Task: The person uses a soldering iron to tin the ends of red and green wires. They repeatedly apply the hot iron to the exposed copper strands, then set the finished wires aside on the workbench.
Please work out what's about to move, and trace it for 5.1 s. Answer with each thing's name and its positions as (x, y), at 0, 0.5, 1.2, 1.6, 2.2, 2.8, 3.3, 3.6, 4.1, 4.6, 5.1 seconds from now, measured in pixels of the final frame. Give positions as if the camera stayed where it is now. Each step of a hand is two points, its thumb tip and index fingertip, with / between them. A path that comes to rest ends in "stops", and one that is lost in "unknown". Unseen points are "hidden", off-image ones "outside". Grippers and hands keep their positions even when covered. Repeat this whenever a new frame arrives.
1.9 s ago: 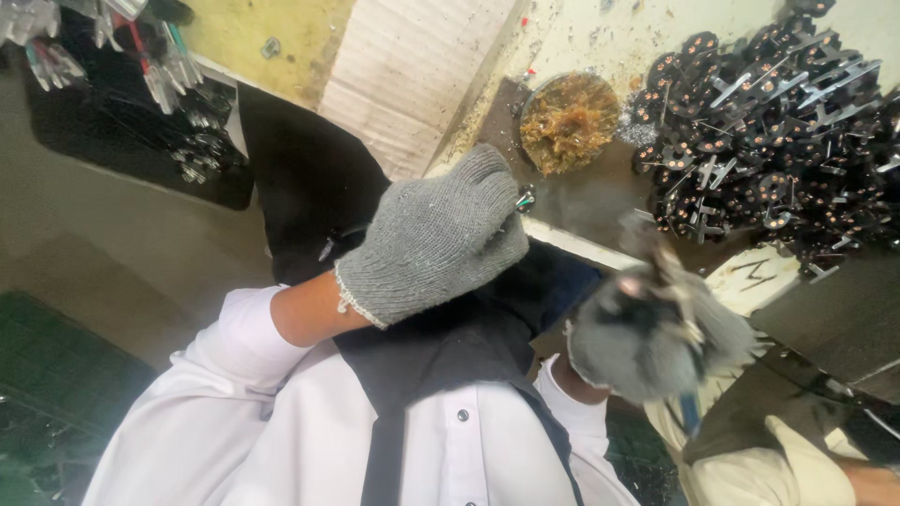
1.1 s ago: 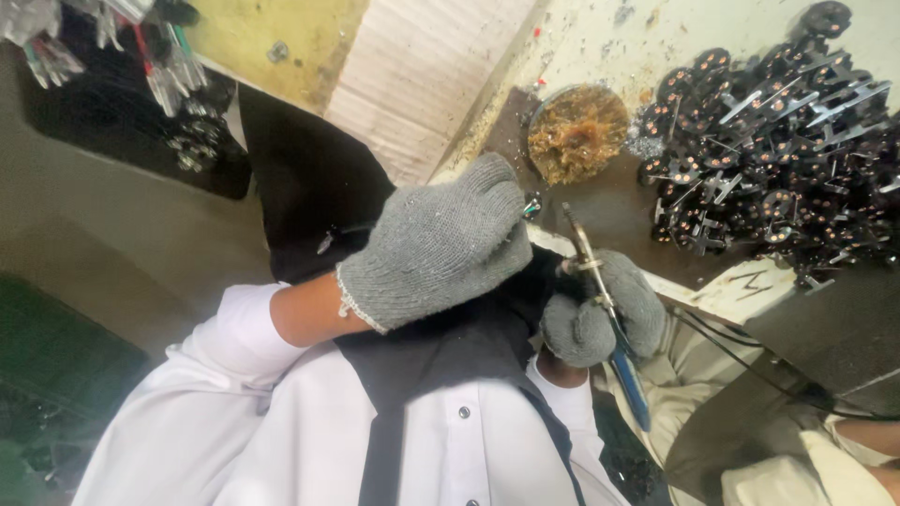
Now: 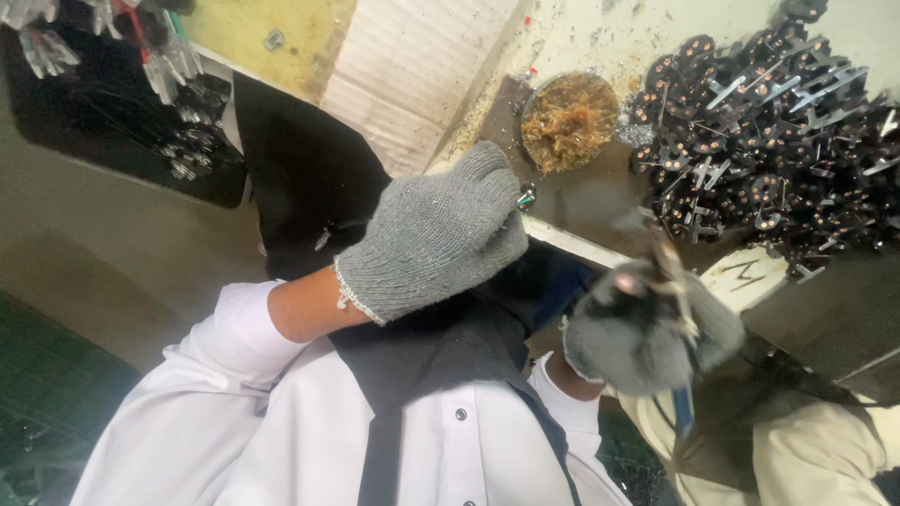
blue-handled soldering iron: (681, 309) (653, 271) (567, 260) (636, 260) (610, 278) (627, 257) (564, 241) (568, 245) (592, 290) (550, 291) (524, 273)
black cable with red and green wires: (522, 201) (522, 201) (515, 213) (504, 220) (536, 262) (526, 156) (521, 204) (513, 200) (518, 197) stops
round black contact plate: (529, 193) (529, 194) (533, 198) (536, 201) (553, 238) (538, 213) (527, 193) stops
left hand: (515, 223)/(502, 207) (519, 218)/(506, 200) (515, 235)/(506, 206) (522, 243)/(522, 191) (527, 292)/(519, 269) (536, 166)/(510, 169) (510, 217)/(505, 198) (513, 216)/(498, 200) (527, 212)/(510, 195) stops
right hand: (658, 325)/(646, 285) (623, 226)/(603, 208) (572, 243)/(586, 210) (586, 255)/(618, 240) (532, 271)/(600, 282) (586, 226)/(600, 225) (521, 228)/(543, 201) (513, 219)/(526, 209) (568, 277)/(557, 251) (561, 272)/(567, 254) (517, 275)/(527, 275)

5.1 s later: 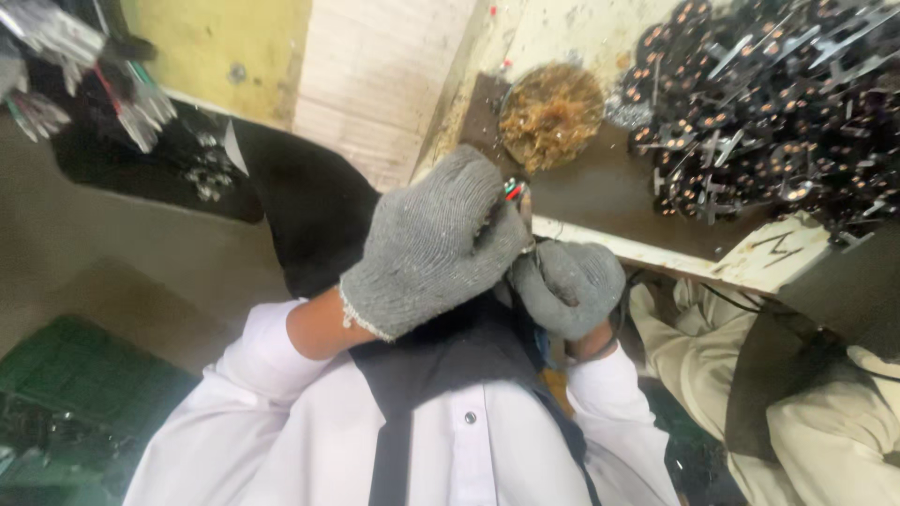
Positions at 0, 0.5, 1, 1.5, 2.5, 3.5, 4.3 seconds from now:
blue-handled soldering iron: (532, 267) (597, 283) (623, 261) (529, 261) (612, 231) (712, 190) (659, 194)
black cable with red and green wires: (509, 193) (511, 191) (512, 189) (513, 188) (514, 187) (486, 180) (487, 182)
round black contact plate: (516, 187) (518, 184) (518, 183) (518, 183) (523, 177) (492, 175) (493, 177)
round black contact plate: hidden hidden hidden hidden hidden (633, 139) (604, 174)
left hand: (516, 211)/(499, 193) (522, 211)/(507, 192) (516, 209)/(504, 188) (520, 206)/(506, 187) (517, 199)/(500, 191) (491, 193)/(466, 193) (490, 200)/(468, 199)
right hand: (525, 270)/(534, 269) (578, 263)/(579, 244) (604, 247)/(601, 237) (518, 268)/(529, 264) (562, 209)/(569, 196) (649, 144)/(651, 143) (580, 178)/(621, 173)

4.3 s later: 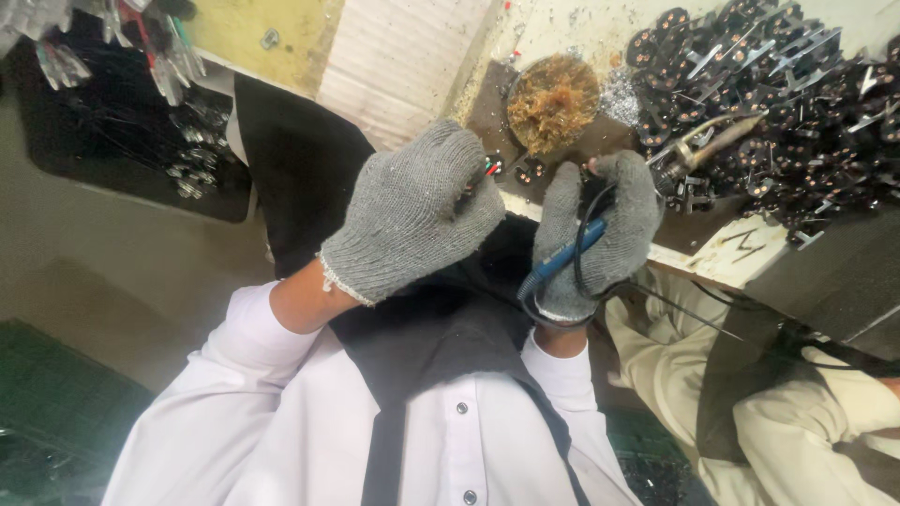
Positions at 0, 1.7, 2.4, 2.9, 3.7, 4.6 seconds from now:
blue-handled soldering iron: (640, 190) (590, 174) (625, 261) (575, 251) (595, 224) (612, 232)
black cable with red and green wires: hidden hidden hidden (485, 233) (522, 226) (508, 248)
round black contact plate: (591, 171) hidden (606, 143) stops
left hand: (490, 186)/(470, 184) outside outside (480, 244)/(494, 214) (495, 232)/(493, 241) (505, 241)/(506, 226)
right hand: (569, 175)/(606, 171) (568, 171)/(596, 148) (593, 219)/(596, 214) (578, 221)/(583, 210) (516, 235)/(582, 195) (539, 229)/(591, 215)

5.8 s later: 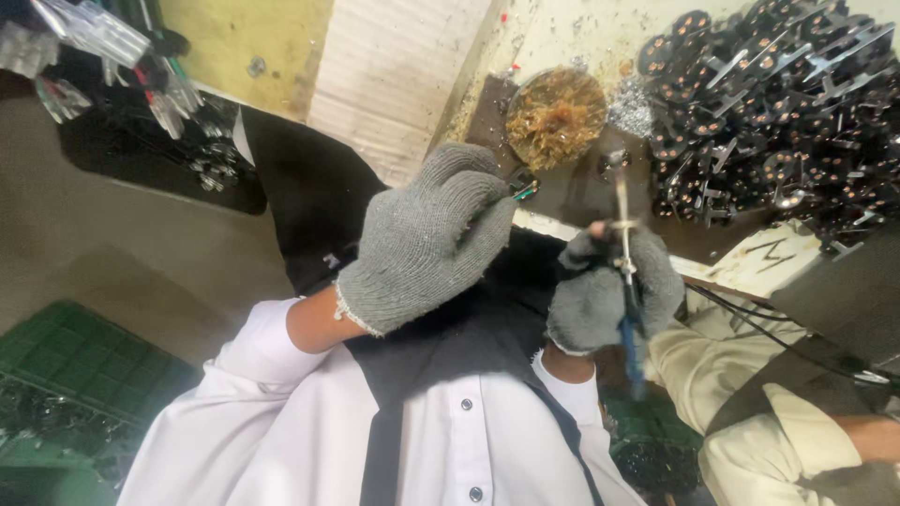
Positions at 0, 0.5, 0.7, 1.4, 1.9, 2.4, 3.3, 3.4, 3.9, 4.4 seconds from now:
blue-handled soldering iron: (627, 274) (578, 291) (578, 293) (609, 281) (614, 282) (600, 285) (562, 284) (588, 279) (768, 387) (662, 282)
left hand: (508, 209)/(498, 189) (514, 216)/(505, 196) (519, 210)/(505, 197) (521, 206)/(502, 201) (519, 213)/(501, 207) (521, 213)/(502, 206) (518, 213)/(501, 204) stops
right hand: (630, 257)/(621, 227) (560, 273)/(574, 253) (560, 276)/(574, 254) (596, 248)/(590, 232) (599, 281)/(606, 252) (565, 264)/(576, 244) (563, 266)/(572, 241) (559, 263)/(568, 244) (691, 323)/(726, 302) (635, 268)/(683, 266)

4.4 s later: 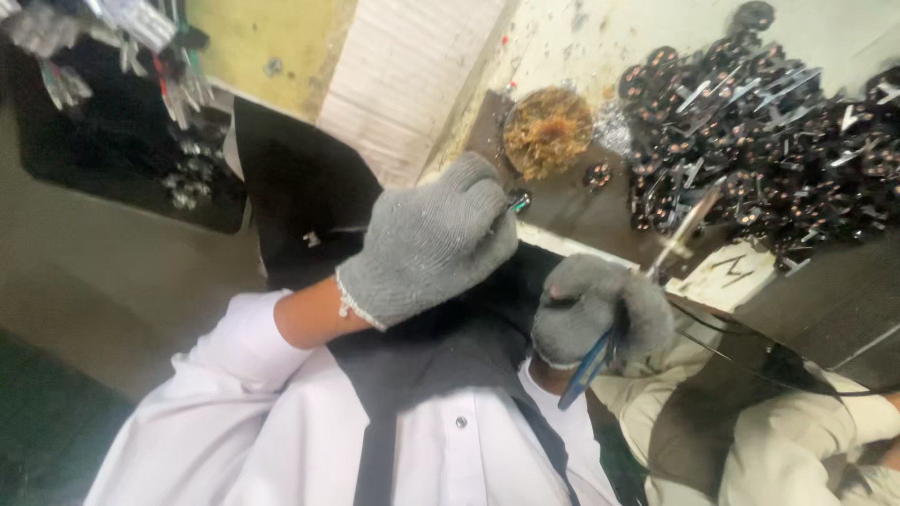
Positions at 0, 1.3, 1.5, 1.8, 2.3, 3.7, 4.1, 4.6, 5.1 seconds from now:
blue-handled soldering iron: (640, 292) (600, 276) (602, 241) (587, 278) (597, 267) (559, 246) (564, 249) (605, 301) (577, 298)
black cable with red and green wires: (515, 207) (511, 215) (512, 216) (489, 236) (523, 252) (506, 219) (506, 210) stops
round black contact plate: (520, 200) (515, 209) (517, 207) (520, 207) (537, 238) (515, 210) (512, 202) stops
left hand: (507, 210)/(491, 211) (505, 226)/(493, 219) (510, 224)/(495, 218) (501, 252)/(498, 216) (513, 275)/(509, 255) (486, 230)/(484, 215) (506, 222)/(490, 211) stops
right hand: (615, 279)/(658, 277) (547, 245)/(567, 218) (567, 221)/(563, 220) (514, 272)/(528, 268) (519, 268)/(577, 257) (506, 238)/(527, 213) (518, 219)/(529, 218) (593, 281)/(584, 259) (560, 274)/(565, 266)

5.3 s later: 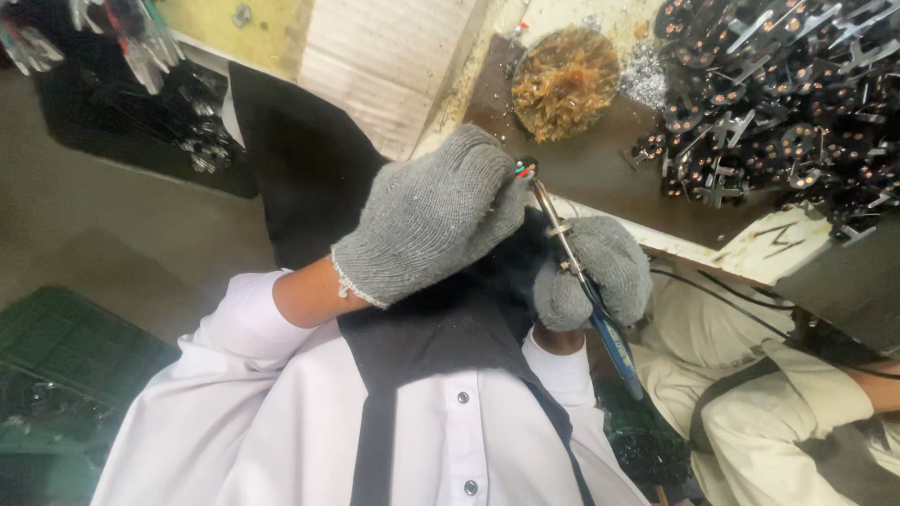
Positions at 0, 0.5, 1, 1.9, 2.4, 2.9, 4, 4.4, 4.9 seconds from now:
blue-handled soldering iron: (579, 274) (588, 270) (603, 268) (577, 270) (579, 269) (701, 253) (724, 155) (725, 153) (604, 233)
black cable with red and green wires: (520, 171) (520, 170) (525, 171) (524, 171) (523, 169) (527, 163) (491, 147) stops
round black contact plate: (527, 166) (527, 165) (531, 165) (530, 166) (529, 162) (533, 160) (498, 143) stops
black contact plate with metal tab: hidden hidden hidden hidden hidden hidden hidden (690, 115) (625, 146)
left hand: (520, 191)/(502, 178) (525, 181)/(501, 175) (529, 180)/(506, 176) (525, 190)/(504, 177) (525, 183)/(503, 176) (529, 173)/(510, 165) (488, 162)/(469, 156) (492, 163)/(474, 154) (493, 169)/(473, 157)
right hand: (566, 237)/(574, 235) (571, 235)/(575, 228) (575, 232)/(590, 230) (582, 243)/(585, 226) (590, 249)/(582, 226) (690, 230)/(681, 194) (666, 127)/(720, 118) (670, 122)/(728, 116) (544, 196)/(569, 187)

